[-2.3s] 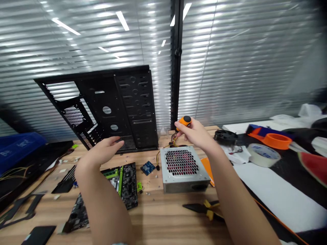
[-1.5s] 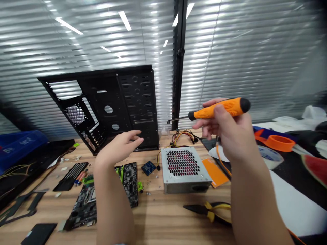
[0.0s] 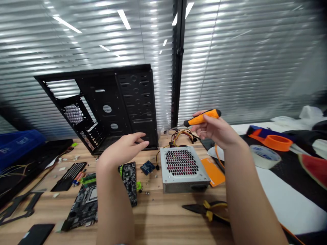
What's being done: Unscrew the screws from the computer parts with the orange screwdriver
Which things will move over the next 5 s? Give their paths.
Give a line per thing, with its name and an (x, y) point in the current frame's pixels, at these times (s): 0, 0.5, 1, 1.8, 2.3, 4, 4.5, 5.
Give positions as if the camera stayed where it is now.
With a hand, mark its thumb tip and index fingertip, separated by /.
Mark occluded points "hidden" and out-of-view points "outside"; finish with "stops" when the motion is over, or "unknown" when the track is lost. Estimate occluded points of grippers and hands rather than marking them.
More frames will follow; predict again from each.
orange screwdriver: (200, 119) (226, 110) (225, 109) (230, 108) (233, 108) (243, 107) (246, 106) (243, 107)
left hand: (150, 141)/(146, 135) (155, 141)/(151, 125) (161, 130)/(158, 120) (155, 125)/(157, 130) (150, 124)/(152, 131) outside/(16, 75) (106, 135)/(110, 127) (117, 153)/(117, 133)
right hand: (201, 116)/(194, 117) (241, 101)/(219, 104) (243, 97)/(215, 103) (261, 98)/(225, 101) (261, 98)/(226, 100) (227, 108)/(235, 104) (229, 105)/(234, 103) (227, 104)/(232, 103)

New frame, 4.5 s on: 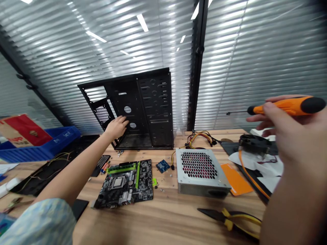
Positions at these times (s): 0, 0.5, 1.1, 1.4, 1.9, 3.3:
orange screwdriver: (281, 108) (276, 109) (212, 120) (185, 134) (181, 137) (241, 112)
left hand: (126, 132)/(130, 126) (135, 149)/(135, 130) (133, 126)/(133, 122) (132, 142)/(132, 139) (144, 148)/(142, 140) (153, 132)/(151, 134)
right hand: (257, 106)/(266, 104) (255, 106)/(263, 104) (204, 120)/(203, 119) (181, 136)/(179, 133) (174, 142)/(174, 137) (269, 108)/(232, 101)

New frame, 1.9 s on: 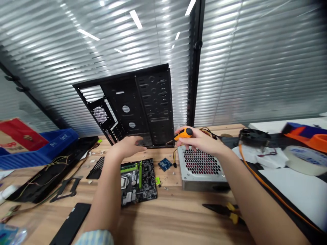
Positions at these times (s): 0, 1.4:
orange screwdriver: (183, 134) (251, 105)
left hand: (146, 147)/(143, 139) (155, 130)/(152, 133)
right hand: (177, 139)/(176, 134) (283, 98)/(240, 93)

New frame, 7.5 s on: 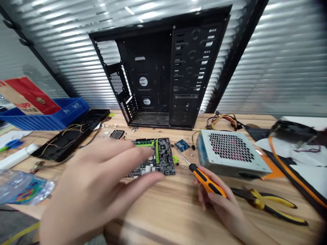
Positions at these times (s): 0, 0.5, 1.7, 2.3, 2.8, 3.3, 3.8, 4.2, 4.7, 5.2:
orange screwdriver: (204, 179) (205, 181) (204, 185) (200, 192) (201, 195) (199, 195) (200, 198) (197, 207) (199, 204) (201, 201)
left hand: (154, 170)/(153, 156) (150, 171)/(152, 161) (151, 168)/(155, 165) (150, 167)/(154, 167) (150, 167)/(155, 167) (151, 170)/(155, 165) (153, 171)/(161, 167) (153, 171)/(160, 167) (150, 168)/(157, 165) (150, 167)/(156, 166)
right hand: (208, 191)/(199, 168) (210, 195)/(199, 173) (207, 192)/(199, 179) (203, 203)/(194, 185) (206, 205)/(195, 190) (206, 207)/(195, 191) (204, 209)/(194, 193) (205, 221)/(192, 200) (203, 215)/(194, 196) (203, 208)/(194, 194)

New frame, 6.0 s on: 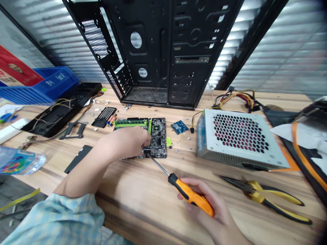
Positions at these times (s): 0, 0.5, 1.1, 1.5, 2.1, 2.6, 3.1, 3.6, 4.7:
orange screwdriver: (185, 191) (188, 189) (190, 178) (189, 176) (190, 178) (190, 177) (190, 178) (192, 179) (189, 184)
left hand: (137, 149)/(143, 149) (138, 155)/(145, 149) (140, 156)/(142, 151) (137, 160)/(140, 153) (138, 154)/(135, 140) (139, 156)/(137, 141) stops
right hand: (187, 201)/(181, 182) (187, 197)/(186, 180) (212, 173)/(191, 171) (212, 173)/(190, 170) (202, 185)/(191, 172) (199, 183)/(190, 171) (200, 183)/(191, 172) (203, 184)/(192, 173) (196, 193)/(190, 178)

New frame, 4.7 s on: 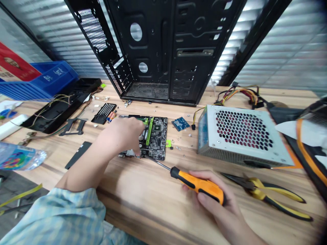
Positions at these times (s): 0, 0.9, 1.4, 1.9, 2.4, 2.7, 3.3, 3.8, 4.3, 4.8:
orange screwdriver: (190, 181) (189, 179) (190, 179) (189, 179) (189, 179) (192, 177) (188, 180) (180, 195) (181, 195) (183, 196)
left hand: (138, 152)/(139, 137) (138, 152)/(139, 137) (137, 152)/(139, 137) (137, 153)/(142, 139) (136, 153)/(142, 143) stops
right hand: (197, 189)/(191, 175) (198, 188)/(191, 175) (197, 186)/(191, 174) (196, 183)/(191, 174) (197, 182)/(192, 174) (201, 181)/(193, 173) (195, 189)/(190, 176) (182, 216)/(179, 196) (183, 214)/(180, 195) (186, 216)/(182, 196)

